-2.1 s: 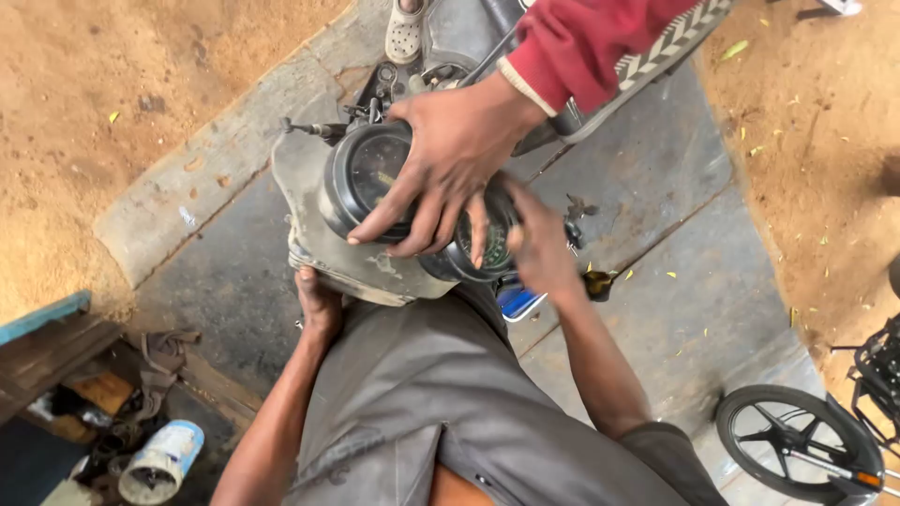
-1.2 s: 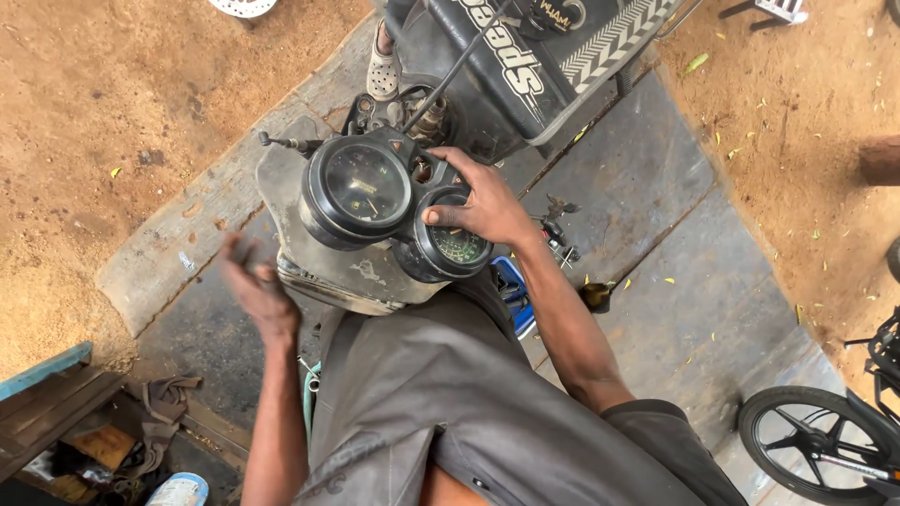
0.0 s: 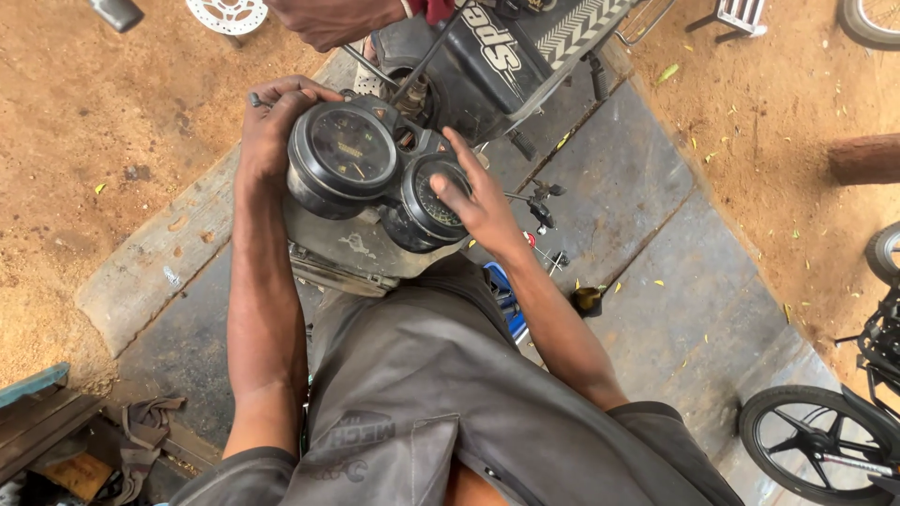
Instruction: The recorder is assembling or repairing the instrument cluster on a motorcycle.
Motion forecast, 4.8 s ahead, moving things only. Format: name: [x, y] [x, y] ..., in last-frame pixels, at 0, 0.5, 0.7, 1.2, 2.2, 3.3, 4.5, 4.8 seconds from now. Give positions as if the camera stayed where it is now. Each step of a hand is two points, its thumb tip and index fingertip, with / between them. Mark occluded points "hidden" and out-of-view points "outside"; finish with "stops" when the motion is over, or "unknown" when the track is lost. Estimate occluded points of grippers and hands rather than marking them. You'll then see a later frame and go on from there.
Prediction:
twin-dial instrument cluster with headlight housing: [375, 194] [377, 194] [374, 192] [374, 196] [375, 198] [375, 204] [388, 200] [392, 210]
left hand: [308, 93]/[332, 100] [301, 103]/[335, 101] [296, 104]/[330, 100] [295, 115]/[331, 104] [299, 115]/[331, 106] [296, 124]/[333, 116] [308, 116]/[337, 110] [317, 123]/[350, 115]
right hand: [432, 183]/[447, 130] [413, 255]/[455, 166] [413, 255]/[456, 167] [411, 256]/[456, 171] [412, 260]/[441, 181] [416, 267]/[444, 186] [471, 183]/[455, 173] [473, 183]/[457, 180]

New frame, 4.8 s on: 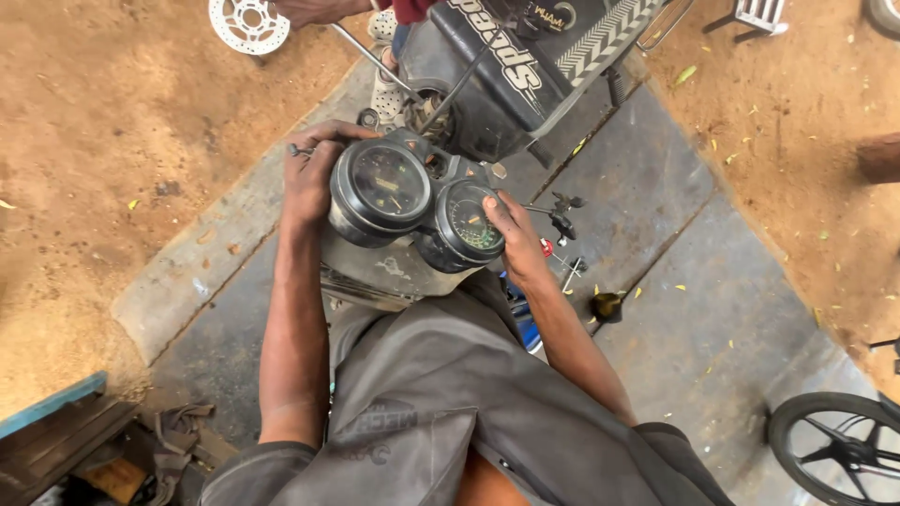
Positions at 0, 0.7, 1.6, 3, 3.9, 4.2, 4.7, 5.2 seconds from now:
left hand: [339, 148]/[370, 139] [349, 130]/[377, 140] [357, 147]/[385, 139] stops
right hand: [489, 199]/[474, 196] [501, 199]/[483, 196] [512, 196]/[490, 195] [519, 192]/[496, 191] stops

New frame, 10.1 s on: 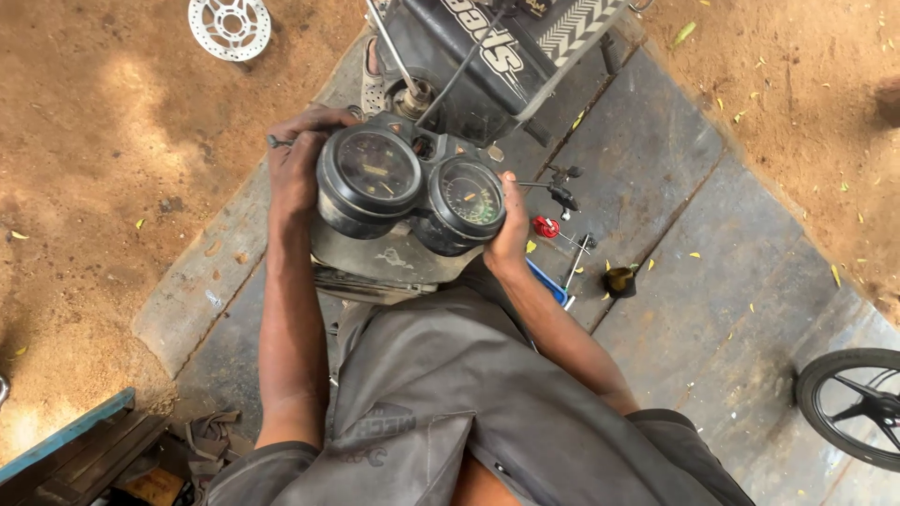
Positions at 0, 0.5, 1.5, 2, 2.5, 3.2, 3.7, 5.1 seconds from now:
right hand: [514, 178]/[489, 175] [510, 182]/[485, 176] [476, 162]/[485, 165] [489, 202]/[493, 193] [490, 209]/[489, 202] [488, 210]/[480, 190] [465, 246]/[482, 180] [440, 267]/[470, 196]

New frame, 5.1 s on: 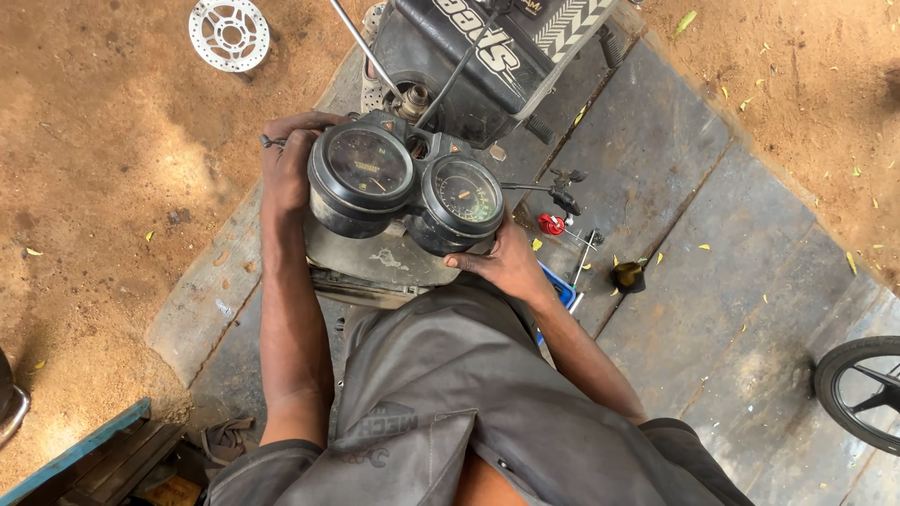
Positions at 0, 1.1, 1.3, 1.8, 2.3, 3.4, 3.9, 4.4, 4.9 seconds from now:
right hand: [445, 264]/[472, 194] [442, 266]/[472, 206] [444, 264]/[470, 207] [448, 262]/[464, 216] [452, 257]/[462, 220] [455, 255]/[465, 219] stops

